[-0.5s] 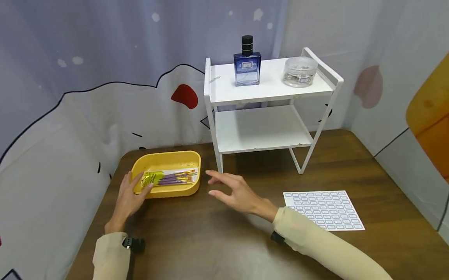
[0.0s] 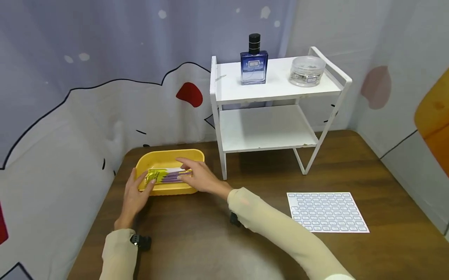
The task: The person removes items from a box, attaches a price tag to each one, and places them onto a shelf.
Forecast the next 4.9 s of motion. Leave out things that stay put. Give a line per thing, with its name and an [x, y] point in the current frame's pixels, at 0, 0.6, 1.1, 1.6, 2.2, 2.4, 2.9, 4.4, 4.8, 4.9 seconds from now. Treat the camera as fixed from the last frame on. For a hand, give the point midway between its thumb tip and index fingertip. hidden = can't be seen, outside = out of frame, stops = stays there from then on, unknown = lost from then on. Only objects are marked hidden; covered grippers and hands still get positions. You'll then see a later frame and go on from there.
yellow pack of paintbrushes: [173, 176] [173, 176] [172, 176] [173, 176] [173, 177] [173, 173] [177, 160] [237, 212] [243, 217] [242, 217]
right hand: [176, 167] [172, 169] [175, 170] [174, 174] [174, 173] [173, 169] [173, 156] [232, 208] [237, 213] [237, 213]

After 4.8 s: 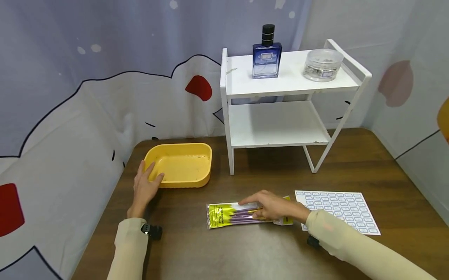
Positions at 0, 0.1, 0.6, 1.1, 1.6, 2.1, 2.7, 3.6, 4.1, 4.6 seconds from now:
sheet of blue-bordered price labels: [336, 212] [336, 212] [336, 212] [336, 212] [337, 212] [333, 208] [333, 207] [340, 200] [334, 189] [306, 188]
left hand: [157, 167] [157, 167] [158, 167] [158, 167] [240, 184] [296, 220] [306, 232] [306, 194] [288, 168] [281, 166]
right hand: [243, 209] [244, 209] [252, 202] [299, 188] [314, 200] [311, 197] [314, 201] [321, 180] [320, 167] [301, 163]

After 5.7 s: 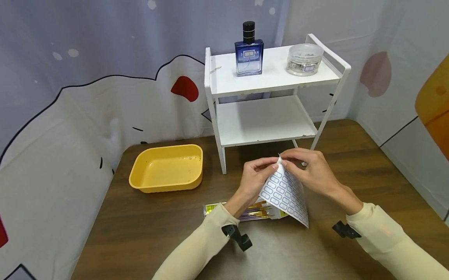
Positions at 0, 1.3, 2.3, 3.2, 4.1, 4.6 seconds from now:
sheet of blue-bordered price labels: [287, 191] [282, 191] [280, 188] [298, 178] [317, 193] [326, 190]
small white price sticker: hidden hidden [282, 156] [310, 139] [314, 139] [317, 138]
left hand: [276, 162] [274, 163] [273, 160] [282, 153] [289, 177] [296, 177]
right hand: [279, 160] [277, 159] [280, 156] [311, 138] [316, 138] [318, 137]

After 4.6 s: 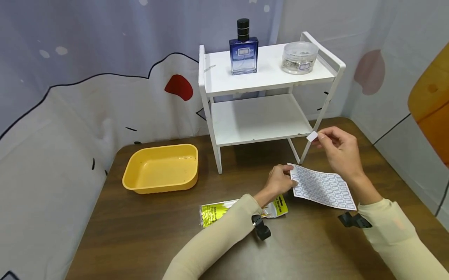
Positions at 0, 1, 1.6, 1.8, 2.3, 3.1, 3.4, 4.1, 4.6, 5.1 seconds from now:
sheet of blue-bordered price labels: [321, 188] [326, 193] [330, 193] stops
small white price sticker: [312, 136] [307, 139] [294, 151] [287, 159] [265, 181] [249, 200] [247, 202] [244, 202] [239, 207] [237, 210]
left hand: [292, 176] [297, 184] [251, 182] [237, 194] [231, 221] unknown
right hand: [314, 136] [308, 138] [295, 150] [287, 158] [265, 180] [249, 199] [247, 200] [244, 200] [239, 206] [236, 208]

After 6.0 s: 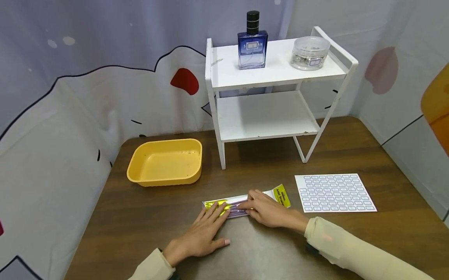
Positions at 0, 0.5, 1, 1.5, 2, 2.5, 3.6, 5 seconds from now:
yellow pack of paintbrushes: [246, 205] [246, 205] [247, 206] [245, 207] [245, 208] [245, 208] [248, 205] [267, 151]
small white price sticker: [240, 206] [241, 206] [240, 205] [241, 207] [241, 207] [242, 207] [243, 202] [268, 149]
left hand: [228, 223] [228, 223] [227, 220] [212, 166] [210, 120] [214, 110] stops
right hand: [239, 208] [246, 200] [249, 201] [249, 199] [250, 201] [250, 202] [252, 196] [279, 150]

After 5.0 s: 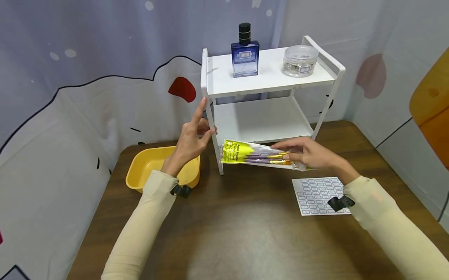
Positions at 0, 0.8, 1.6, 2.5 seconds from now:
yellow pack of paintbrushes: [263, 156] [259, 136] [263, 127] [263, 128]
small white price sticker: [264, 153] [259, 134] [260, 125] [260, 126]
right hand: [275, 154] [268, 129] [270, 121] [274, 128]

